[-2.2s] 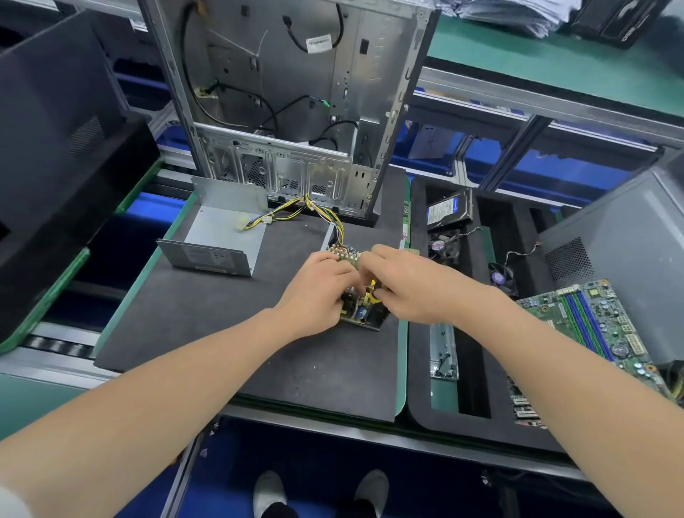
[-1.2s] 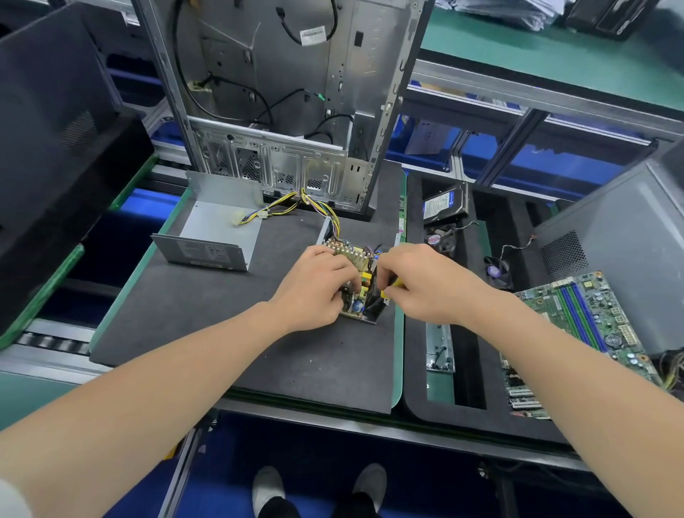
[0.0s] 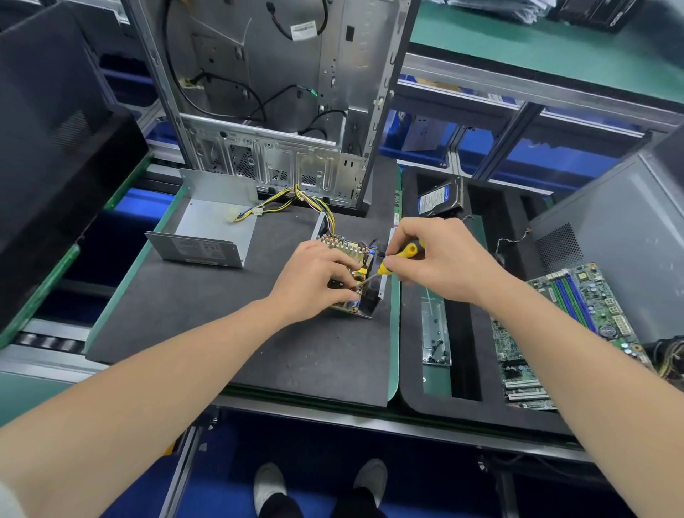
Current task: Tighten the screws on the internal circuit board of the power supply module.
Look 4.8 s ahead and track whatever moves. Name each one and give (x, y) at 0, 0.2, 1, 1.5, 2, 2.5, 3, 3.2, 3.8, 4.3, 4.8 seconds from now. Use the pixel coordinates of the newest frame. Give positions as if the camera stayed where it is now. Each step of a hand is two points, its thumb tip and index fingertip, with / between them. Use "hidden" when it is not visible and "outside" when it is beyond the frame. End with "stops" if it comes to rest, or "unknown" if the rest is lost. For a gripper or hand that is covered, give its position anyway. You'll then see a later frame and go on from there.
yellow and black screwdriver: (391, 263) (390, 267) (377, 278) (371, 287) (360, 284) (358, 286) (362, 283) stops
left hand: (360, 296)/(355, 288) (357, 304)/(354, 288) (336, 300)/(344, 287) (336, 300)/(345, 286) (336, 301)/(344, 288) (366, 300)/(354, 289) (363, 294)/(347, 284) (370, 297)/(353, 286) (370, 297)/(359, 287) (365, 300)/(351, 291) (371, 303)/(353, 294)
right hand: (388, 261)/(392, 260) (387, 264)/(389, 265) (370, 281)/(371, 284) (369, 290)/(365, 290) (363, 281)/(362, 271) (348, 260)/(370, 259) (359, 271)/(363, 269) (353, 249)/(380, 261) (363, 266)/(374, 269) (366, 279)/(359, 277) (355, 251)/(376, 261)

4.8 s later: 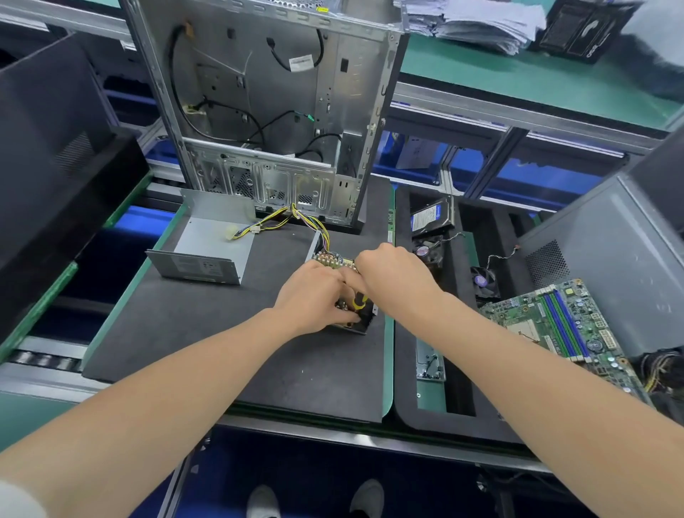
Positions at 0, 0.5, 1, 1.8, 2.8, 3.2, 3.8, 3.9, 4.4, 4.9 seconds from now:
yellow and black screwdriver: (359, 300) (358, 301) (371, 263) (371, 227) (378, 279) (393, 270) (361, 327) (357, 324) (358, 318) (358, 318)
open power supply module with circuit board: (344, 293) (343, 292) (345, 291) (324, 303) (305, 288) (299, 284) (301, 286) (299, 284) (305, 283) (305, 283)
left hand: (365, 319)/(347, 310) (357, 321)/(351, 306) (341, 323)/(347, 287) (331, 338)/(312, 249) (320, 318)/(337, 236) (337, 258)/(339, 229) (354, 267)/(369, 276) (355, 267)/(369, 274) (401, 295)/(411, 297) (420, 339)/(418, 342)
right hand: (350, 268)/(370, 278) (357, 292)/(358, 289) (370, 260)/(363, 247) (371, 239)/(357, 224) (353, 273)/(356, 272) (375, 247)/(384, 277) (379, 332)/(359, 312) (381, 333)/(360, 311) (441, 305)/(427, 297) (455, 315)/(457, 287)

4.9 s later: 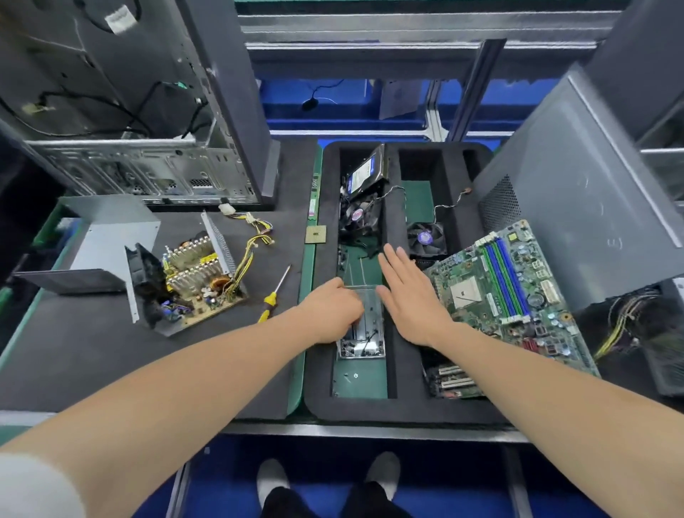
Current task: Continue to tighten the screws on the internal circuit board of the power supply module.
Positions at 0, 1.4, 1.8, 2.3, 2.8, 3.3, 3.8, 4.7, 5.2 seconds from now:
yellow and black screwdriver: (273, 298) (273, 298) (273, 298) (273, 298) (273, 298) (227, 260) (190, 200) (175, 209) (175, 212)
small screw: hidden hidden hidden hidden hidden hidden (158, 246) (143, 243) (138, 243)
left hand: (346, 317)/(347, 320) (361, 337)/(357, 327) (357, 327)/(357, 328) (359, 338)/(360, 330) (276, 265)/(276, 265) (148, 260)/(154, 256) (154, 260)/(155, 250) (133, 251)/(150, 244) (134, 247)/(149, 249)
right hand: (381, 284)/(386, 252) (383, 283)/(381, 255) (384, 283)/(382, 254) (384, 284)/(381, 257) (314, 294)/(296, 280) (204, 275)/(203, 261) (179, 174)/(182, 161) (160, 191)/(170, 182) (164, 198)/(174, 188)

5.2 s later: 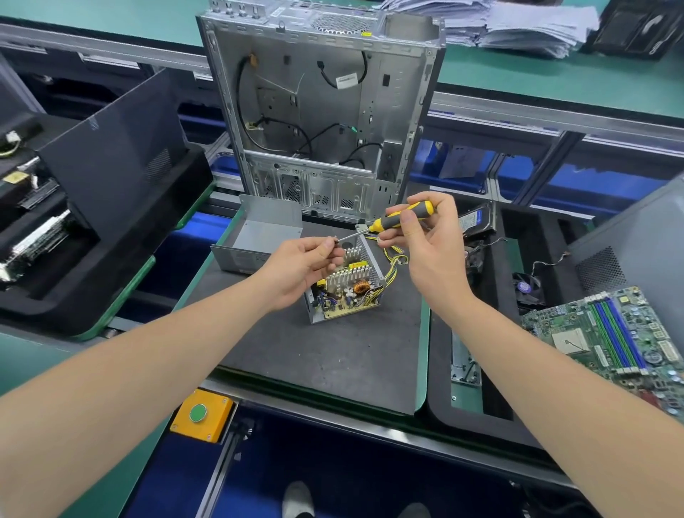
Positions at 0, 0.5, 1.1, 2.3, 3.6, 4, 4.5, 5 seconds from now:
yellow and black screwdriver: (384, 223) (379, 226) (380, 227) (350, 280) (334, 281) (328, 278) stops
left hand: (333, 244)/(340, 247) (330, 250)/(335, 253) (334, 255)/(339, 260) (318, 295)/(335, 269) (327, 305)/(334, 267) (338, 298)/(332, 286) (338, 300)/(341, 282) (333, 301)/(325, 291)
right hand: (405, 212)/(409, 206) (395, 209)/(407, 213) (394, 211)/(399, 210) (345, 278)/(347, 268) (324, 281)/(332, 268) (312, 268)/(339, 266) (314, 257)/(347, 265) (334, 277)/(328, 278)

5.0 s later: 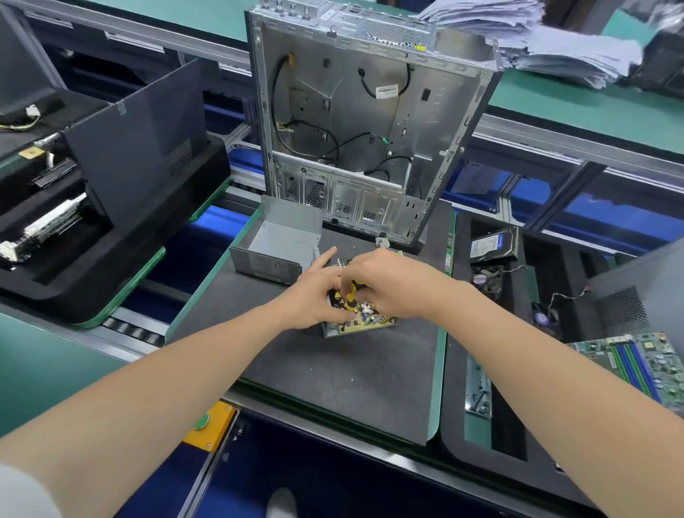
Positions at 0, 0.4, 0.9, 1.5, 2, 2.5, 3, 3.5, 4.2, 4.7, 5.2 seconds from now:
yellow and black screwdriver: (351, 295) (354, 299) (355, 293) (356, 296) (356, 300) (356, 296) (356, 301) (353, 301) (371, 291) (425, 298) (479, 302)
left hand: (352, 318)/(345, 306) (352, 319)/(343, 308) (353, 320)/(347, 311) (352, 320)/(348, 310) (350, 320)/(351, 309) (349, 321)/(351, 313) (351, 319)/(352, 303) (353, 322)/(349, 316) (355, 321)/(355, 287) (334, 262)/(342, 264) (386, 247)/(398, 251)
right hand: (358, 295)/(352, 295) (333, 274)/(375, 283) (351, 294)/(359, 294) (353, 291)/(352, 291) (345, 274)/(377, 288) (377, 292)/(353, 299) (332, 273)/(377, 292) (351, 300)/(355, 299) (362, 280)/(366, 289) (418, 271)/(429, 291) (484, 291)/(495, 302)

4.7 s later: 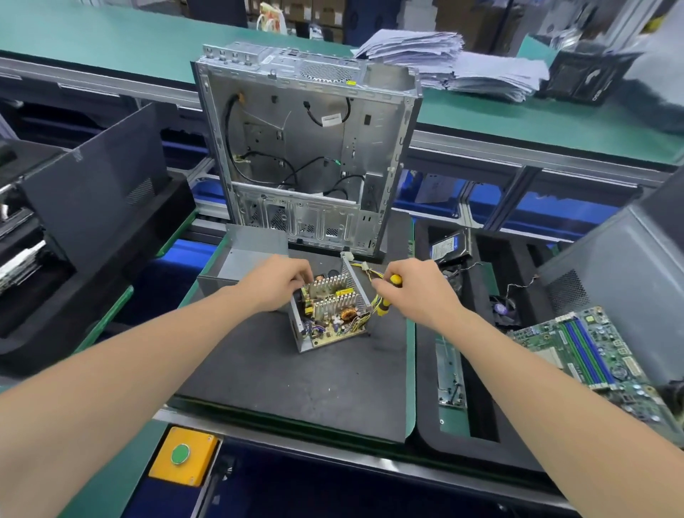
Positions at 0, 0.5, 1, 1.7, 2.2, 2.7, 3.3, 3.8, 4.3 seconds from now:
yellow and black screwdriver: (385, 301) (434, 298) (435, 324) (483, 310) (496, 319) stops
left hand: (300, 279)/(308, 280) (346, 259)/(358, 261) (388, 290)/(402, 294) (437, 332)/(443, 336) (442, 381)/(443, 379) (457, 393)/(451, 384) (459, 392)/(453, 390) (456, 398)/(451, 387) (450, 382)/(452, 379)
right hand: (375, 276)/(388, 294) (437, 289)/(447, 296) (441, 330)/(451, 333) (486, 325)/(478, 318) (487, 333)/(485, 332) stops

